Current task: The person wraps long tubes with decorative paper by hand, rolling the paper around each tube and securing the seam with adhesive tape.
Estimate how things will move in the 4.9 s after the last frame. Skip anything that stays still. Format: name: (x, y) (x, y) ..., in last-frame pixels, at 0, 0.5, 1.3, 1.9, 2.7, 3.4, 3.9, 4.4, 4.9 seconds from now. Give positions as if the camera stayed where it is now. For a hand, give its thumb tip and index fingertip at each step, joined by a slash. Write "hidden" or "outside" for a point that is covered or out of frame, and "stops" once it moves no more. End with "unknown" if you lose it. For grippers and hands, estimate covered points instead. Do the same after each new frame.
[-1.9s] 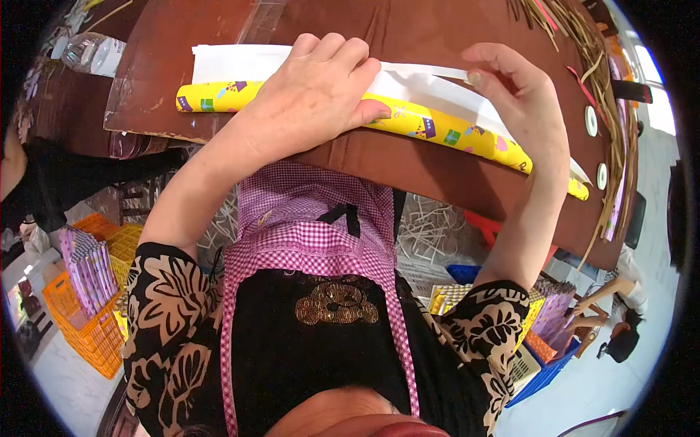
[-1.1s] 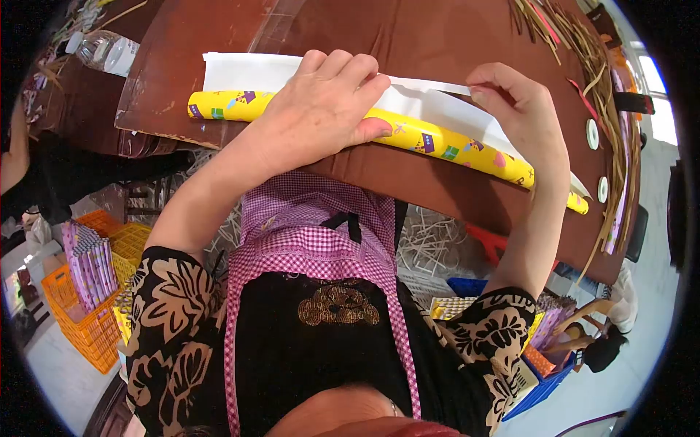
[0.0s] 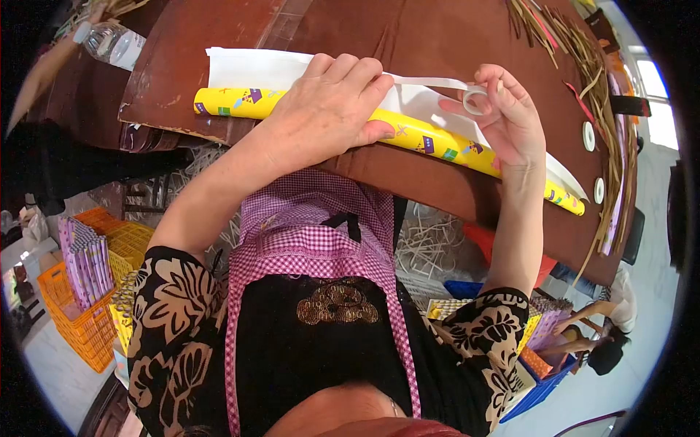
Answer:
left hand: (383, 130)/(384, 84) (382, 124)/(382, 79) (384, 70)/(377, 71) (384, 73)/(374, 72) (388, 73)/(374, 74) (382, 71)/(374, 71) (382, 70)/(372, 70) (379, 71)/(368, 70) (359, 66)/(356, 65)
right hand: (501, 83)/(478, 75) (491, 91)/(477, 84) (482, 93)/(476, 84) (470, 94)/(469, 89) (464, 101)/(466, 96) (461, 100)/(462, 97) (464, 98)/(466, 96) (460, 100)/(463, 97) (458, 96)/(461, 94)

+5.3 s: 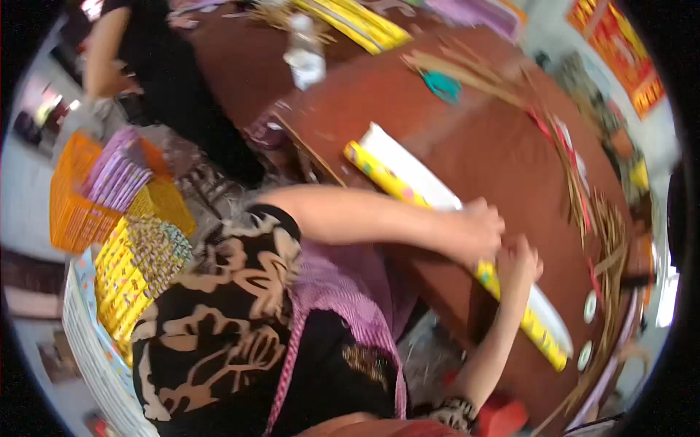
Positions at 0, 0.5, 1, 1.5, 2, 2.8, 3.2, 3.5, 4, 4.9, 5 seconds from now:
tube with yellow patterned wrapping paper: (448, 210) (479, 270) (485, 270) (484, 270) (487, 285) (451, 293) (449, 292) (451, 292) (448, 293) stops
small, nearly used-up roll of white tape: hidden hidden hidden (529, 271) (539, 301) (507, 310) (503, 307) (510, 314) stops
left hand: (479, 256)/(476, 247) (486, 259)/(492, 246) (485, 258)/(487, 244) (483, 259)/(487, 244) (481, 275)/(492, 257) (437, 287)/(458, 270) (433, 284)/(454, 267) (428, 283)/(454, 265) stops
right hand: (506, 246)/(508, 244) (506, 249)/(508, 247) (509, 253)/(515, 253) (533, 269)/(537, 269) (539, 301)/(543, 297) (502, 307)/(507, 306) (501, 302)/(507, 301) (508, 311)/(513, 310) (509, 316)/(512, 314) (506, 312)/(511, 311) (505, 312)/(510, 311)

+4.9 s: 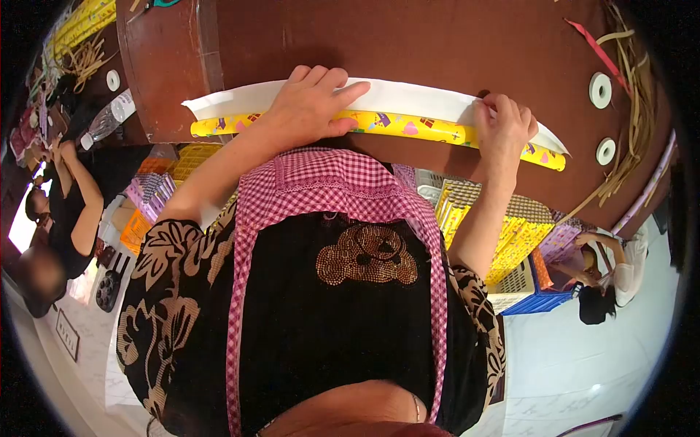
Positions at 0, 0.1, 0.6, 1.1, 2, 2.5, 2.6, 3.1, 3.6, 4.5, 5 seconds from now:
tube with yellow patterned wrapping paper: (377, 120) (376, 120) (381, 120) (401, 124) (445, 128) (436, 129) (416, 126) (394, 125) (404, 124) (400, 127) (399, 128)
small, nearly used-up roll of white tape: (487, 108) (485, 109) (482, 107) (481, 106) (482, 105) (451, 97) (444, 95) (411, 90) (429, 101) (464, 115) (462, 116)
left hand: (347, 121)/(365, 86) (345, 120)/(363, 86) (355, 114)/(373, 86) (395, 114)/(413, 90) (435, 132)/(453, 103) (410, 141)/(430, 119) (390, 137)/(409, 116) (393, 118)/(406, 94) (391, 114)/(405, 92) (389, 117)/(403, 93) (388, 122)/(406, 100)
right hand: (481, 104)/(488, 102) (479, 104)/(486, 102) (475, 101)/(481, 100) (475, 101)/(481, 99) (478, 98)/(483, 97) (470, 101)/(473, 101) (450, 99)/(454, 97) (417, 93)/(420, 92) (424, 105)/(433, 97) (459, 112)/(464, 110) (457, 111)/(461, 111)

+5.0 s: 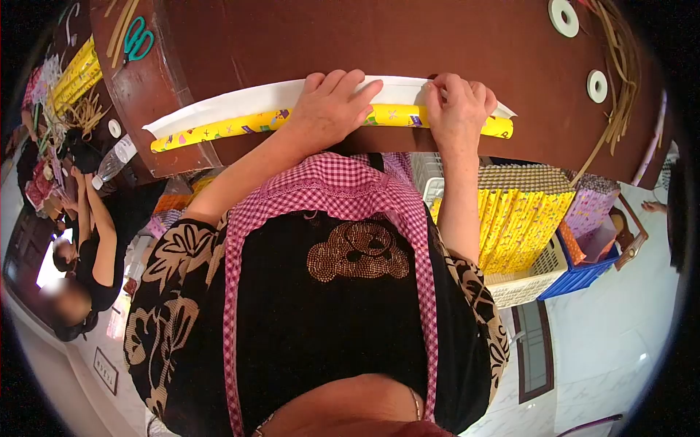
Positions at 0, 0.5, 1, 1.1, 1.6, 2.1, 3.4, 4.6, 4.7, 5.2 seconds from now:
tube with yellow patterned wrapping paper: (375, 115) (378, 115) (382, 113) (382, 114) (381, 114) (380, 115) (386, 116) (352, 93) stops
small, nearly used-up roll of white tape: (440, 90) (444, 90) (455, 92) (459, 95) (471, 96) (476, 96) (474, 98) (479, 101) (490, 105) (514, 114)
left hand: (364, 110)/(376, 85) (365, 110)/(377, 85) (365, 107)/(381, 84) (367, 107)/(382, 85) (367, 107)/(378, 85) (367, 108)/(380, 85) (376, 112)/(387, 88) (437, 126)/(452, 97) stops
right hand: (433, 85)/(438, 85) (437, 85)/(443, 83) (452, 95)/(457, 88) (457, 98)/(461, 90) (469, 99)/(471, 94) (467, 93)/(473, 90) (464, 92)/(471, 91) (471, 96)/(482, 95) (481, 102)/(491, 97) (508, 113)/(513, 107)

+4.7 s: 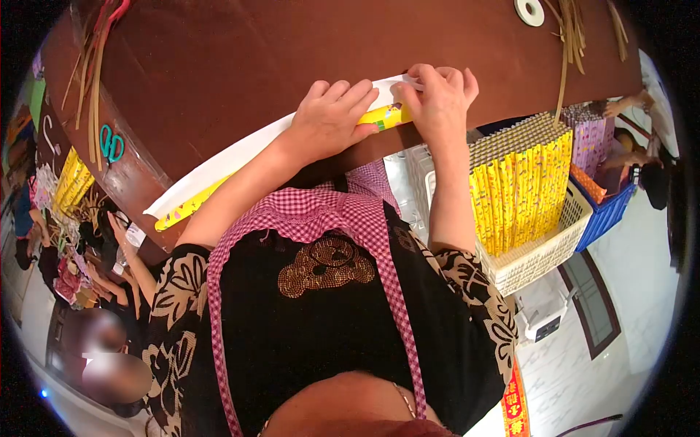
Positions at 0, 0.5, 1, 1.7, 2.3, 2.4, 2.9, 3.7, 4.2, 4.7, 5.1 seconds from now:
small, nearly used-up roll of white tape: (415, 83) (446, 80) (453, 79) (457, 80) (462, 82) (463, 83) (468, 84) (468, 82) hidden hidden hidden
left hand: (373, 128)/(373, 95) (370, 128)/(371, 94) (369, 128)/(374, 96) (370, 131)/(377, 97) (372, 133)/(379, 95) (369, 135)/(378, 97) (371, 135)/(380, 97) (368, 136)/(375, 98) (366, 137)/(374, 98) (366, 138)/(375, 97) (381, 135)/(388, 97)
right hand: (404, 84)/(413, 75) (439, 82)/(442, 73) (446, 79)/(451, 70) (448, 78)/(452, 73) (454, 80)/(458, 74) (454, 81)/(457, 74) (459, 84)/(465, 75) (460, 82)/(463, 72) (457, 76)/(457, 70) stops

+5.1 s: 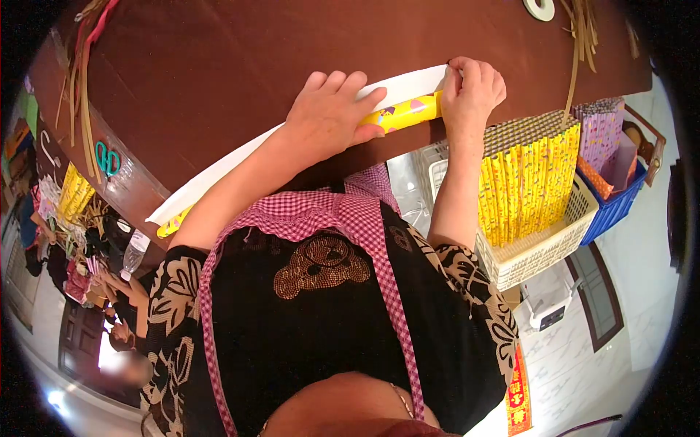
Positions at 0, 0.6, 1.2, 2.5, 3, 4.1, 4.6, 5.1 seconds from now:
tube with yellow patterned wrapping paper: (273, 133) (351, 137) (293, 145) (305, 82) (356, 68) (348, 76) (343, 80) (333, 84)
left hand: (374, 132)/(379, 93) (414, 104)/(417, 78) (278, 106)/(267, 92) (371, 53)/(368, 36) (475, 13)/(472, 2) (470, 18)/(466, 17) (465, 18)/(462, 18) (459, 19)/(456, 21)
right hand: (453, 69)/(453, 62) (452, 68)/(453, 64) (434, 68)/(432, 57) (484, 8)/(483, 6) (487, 15)/(487, 10) (477, 17)/(476, 11) (471, 20)/(474, 17) (467, 25)/(472, 23)

